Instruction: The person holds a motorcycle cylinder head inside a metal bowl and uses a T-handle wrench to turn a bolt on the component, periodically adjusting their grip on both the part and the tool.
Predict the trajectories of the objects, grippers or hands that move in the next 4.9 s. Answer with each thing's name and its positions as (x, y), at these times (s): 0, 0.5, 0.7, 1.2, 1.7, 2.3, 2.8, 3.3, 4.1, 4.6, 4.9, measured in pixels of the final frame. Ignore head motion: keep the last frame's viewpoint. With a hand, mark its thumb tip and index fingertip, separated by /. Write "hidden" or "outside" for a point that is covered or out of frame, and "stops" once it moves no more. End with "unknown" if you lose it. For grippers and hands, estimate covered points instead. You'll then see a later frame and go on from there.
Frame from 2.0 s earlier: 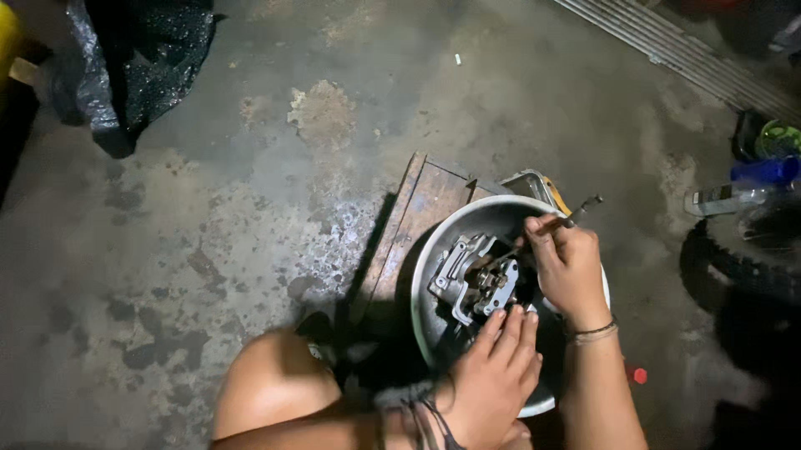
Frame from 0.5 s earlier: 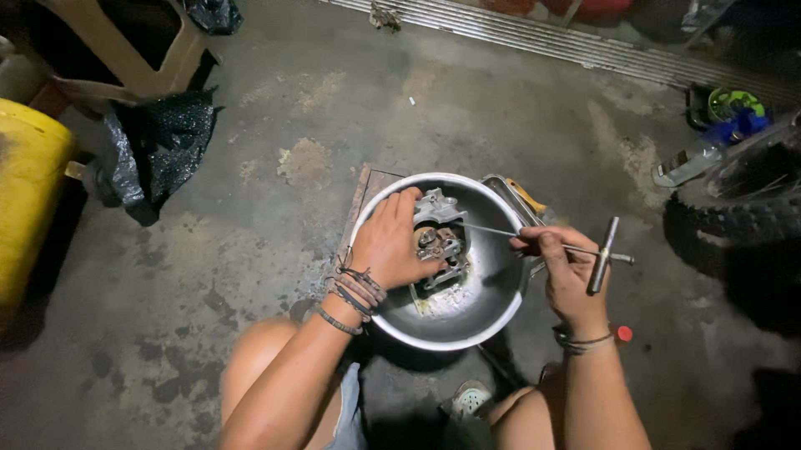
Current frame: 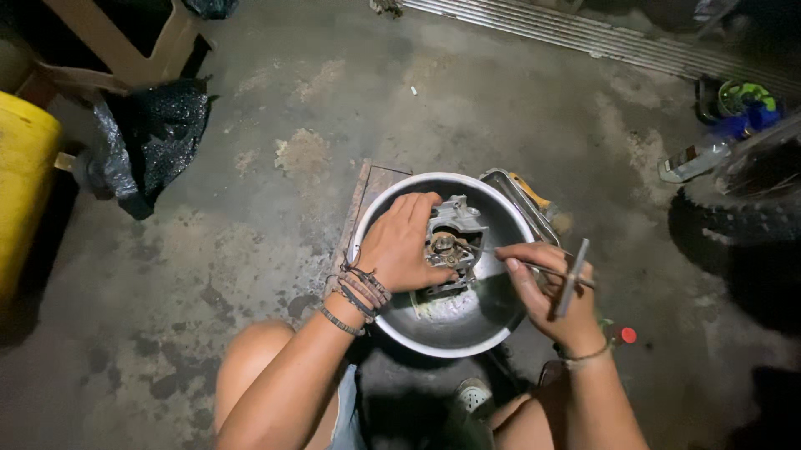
metal T-handle wrench: (548, 271) (528, 264) (523, 261) (501, 257) (510, 243) (491, 260) (487, 257) (479, 276) (486, 267) (470, 298) (475, 296)
left hand: (448, 273)/(440, 203) (450, 273)/(437, 197) (450, 275)/(433, 189) (453, 275)/(430, 189) (452, 274)/(427, 186) (454, 272)/(431, 184) (453, 266)/(428, 181) (444, 267)/(430, 180) (442, 268)/(423, 175) (443, 255)/(422, 190) (445, 257)/(422, 193)
right hand: (507, 258)/(495, 251) (500, 248)/(485, 245) (493, 246)/(481, 241) (467, 246)/(459, 251) (476, 234)/(466, 237) (467, 241)/(456, 238) (470, 234)/(459, 231) (448, 252)/(433, 253) (459, 248)/(445, 247) (443, 268)/(435, 264) (445, 275)/(437, 273)

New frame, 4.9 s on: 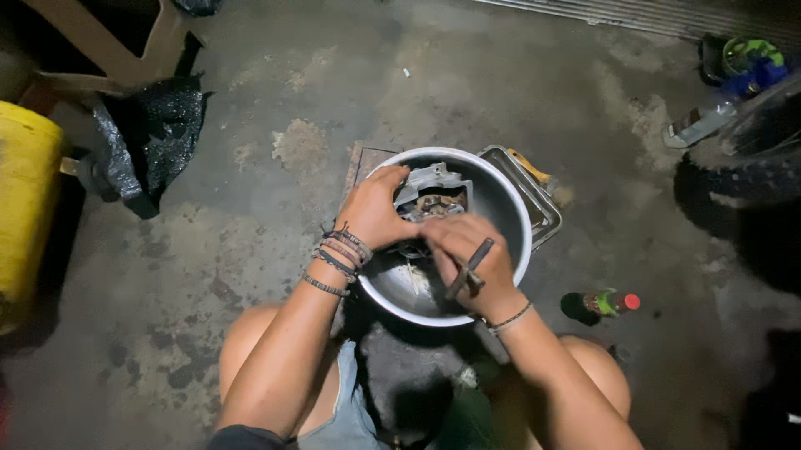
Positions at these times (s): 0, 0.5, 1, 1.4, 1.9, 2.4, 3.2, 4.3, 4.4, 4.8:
motorcycle cylinder head: (432, 204) (427, 209) (434, 213) (434, 220) (434, 219) (435, 219) (432, 218) (434, 215) (434, 219) (440, 238)
metal T-handle wrench: (459, 262) (491, 217) (496, 224) (496, 242) (496, 239) (540, 231) (484, 263) (517, 231) (522, 227) (572, 226)
left hand: (434, 230)/(409, 169) (436, 229)/(408, 170) (435, 241)/(414, 172) (436, 255)/(419, 178) (436, 257)/(421, 180) (433, 251)/(418, 179) (433, 252)/(418, 179) (434, 242)/(416, 172) (434, 251)/(417, 168) (432, 280)/(434, 185)
right hand: (428, 244)/(421, 243) (469, 199)/(458, 194) (474, 206)/(467, 202) (464, 228)/(453, 226) (462, 226)/(450, 230) (508, 215)/(495, 218) (450, 242)/(440, 244) (490, 215)/(483, 216) (497, 214)/(488, 215) (542, 213)/(531, 217)

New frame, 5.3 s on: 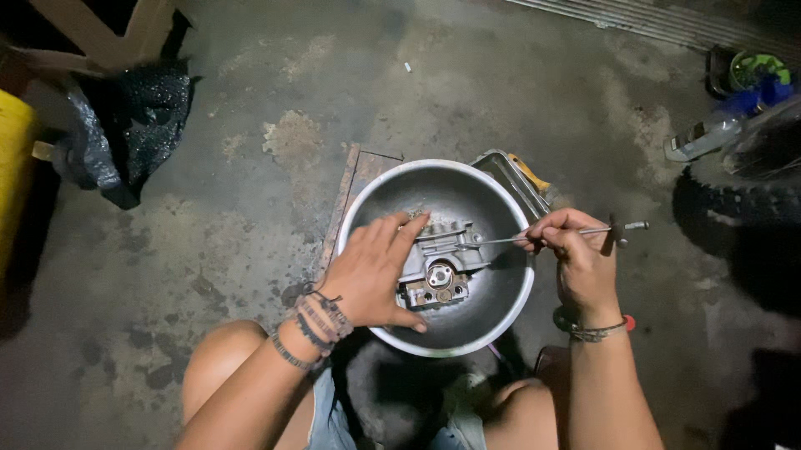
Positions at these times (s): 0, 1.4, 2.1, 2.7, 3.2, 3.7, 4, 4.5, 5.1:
motorcycle cylinder head: (434, 260) (436, 264) (438, 281) (440, 274) (433, 256) (432, 258) (433, 260) (438, 263) (443, 260)
metal T-handle wrench: (573, 234) (526, 254) (562, 262) (530, 303) (480, 267) (478, 287) (577, 254) (587, 239) (602, 235)
left hand: (420, 329)/(424, 216) (413, 289)/(407, 226) (417, 307)/(415, 247) (417, 299)/(418, 237) (423, 286)/(417, 226) (419, 285)/(415, 225) (413, 282)/(412, 224) (409, 284)/(411, 224) (454, 276)/(443, 227)
right hand: (544, 232)/(533, 234) (491, 236)/(486, 250) (531, 248)/(520, 258) (494, 273)/(483, 280) (451, 242)/(447, 251) (445, 257)/(438, 264) (553, 232)/(541, 238) (559, 230)/(544, 236) (571, 220)/(560, 221)

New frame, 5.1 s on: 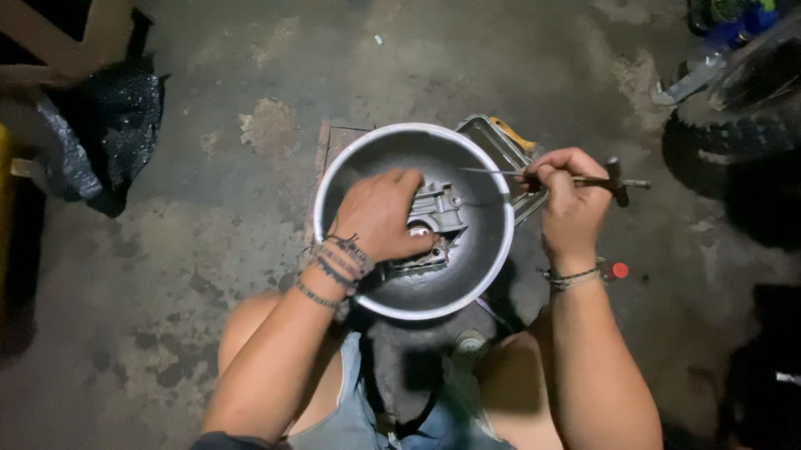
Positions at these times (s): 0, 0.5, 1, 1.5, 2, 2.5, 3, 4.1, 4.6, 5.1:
motorcycle cylinder head: (421, 225) (427, 225) (418, 200) (399, 173) (390, 166) (377, 167) stops
metal T-handle wrench: (573, 179) (583, 173) (603, 166) (590, 170) (570, 202) (505, 287) (467, 291) stops
left hand: (432, 239)/(417, 192) (454, 236)/(427, 193) (407, 175)/(384, 161) (354, 131)/(385, 134) (329, 133)/(370, 122) (317, 140)/(350, 122) (308, 142)/(352, 118) (318, 140)/(354, 118) (316, 143)/(339, 163) (309, 142)/(335, 138)
right hand: (542, 168)/(531, 170) (554, 159)/(543, 162) (611, 155)/(586, 145) (559, 149)/(562, 139) (559, 183)/(546, 171) (463, 256)/(462, 242) (430, 250)/(433, 233) stops

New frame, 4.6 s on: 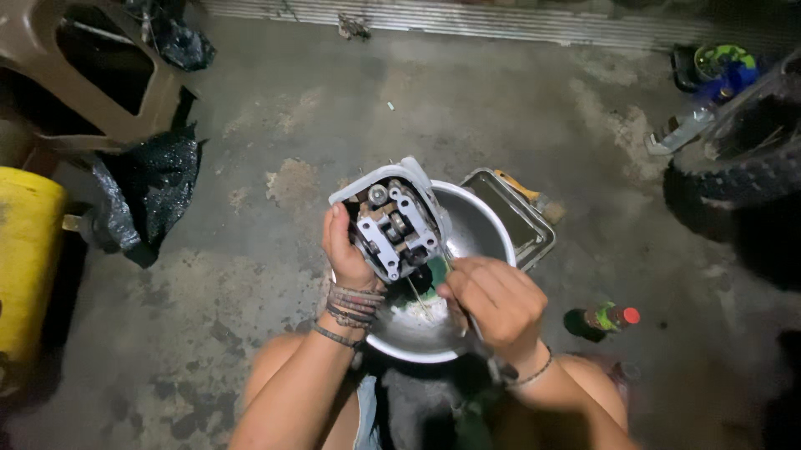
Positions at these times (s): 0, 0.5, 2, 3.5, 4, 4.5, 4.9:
motorcycle cylinder head: (392, 222) (388, 220) (412, 239) (401, 238) (409, 236) (407, 236) (399, 233)
metal T-handle wrench: (477, 328) (472, 330) (612, 214) (511, 284) (518, 242) (500, 247) (566, 250)
left hand: (337, 201)/(357, 218) (332, 201)/(354, 196) (416, 301)/(403, 249) (355, 208)/(357, 211) (370, 206)/(368, 212) (374, 203)/(366, 211) (360, 191)/(379, 195)
right hand: (436, 290)/(444, 284) (434, 291)/(440, 280) (612, 191)/(583, 214) (464, 265)/(464, 269) (469, 240)/(469, 259) (454, 242)/(461, 254) (524, 226)/(497, 248)

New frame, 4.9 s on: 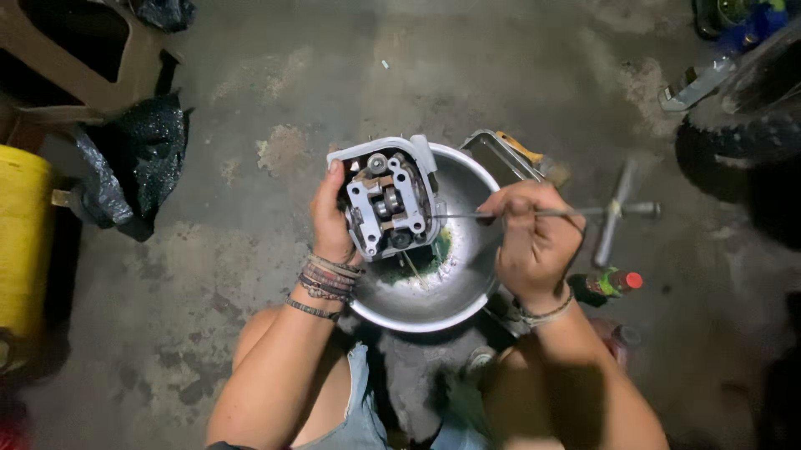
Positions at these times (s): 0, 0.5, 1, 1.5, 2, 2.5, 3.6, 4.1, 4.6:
metal T-handle wrench: (563, 212) (523, 190) (508, 192) (528, 245) (490, 294) (478, 278) (480, 292) (463, 283) (487, 275)
left hand: (341, 155)/(363, 159) (350, 163)/(354, 171) (357, 169)/(344, 168) (345, 161)/(357, 164) (332, 158)/(347, 164) (334, 163)/(343, 165) (328, 169)/(350, 158) (330, 171)/(355, 163) (333, 168)/(360, 165)
right hand: (518, 187)/(489, 212) (487, 178)/(476, 219) (466, 194)/(459, 218) (473, 220)/(465, 234) (441, 257)/(446, 248) (429, 238)/(423, 227) (428, 246)/(430, 236) (419, 234)/(421, 219) (444, 241)/(436, 236)

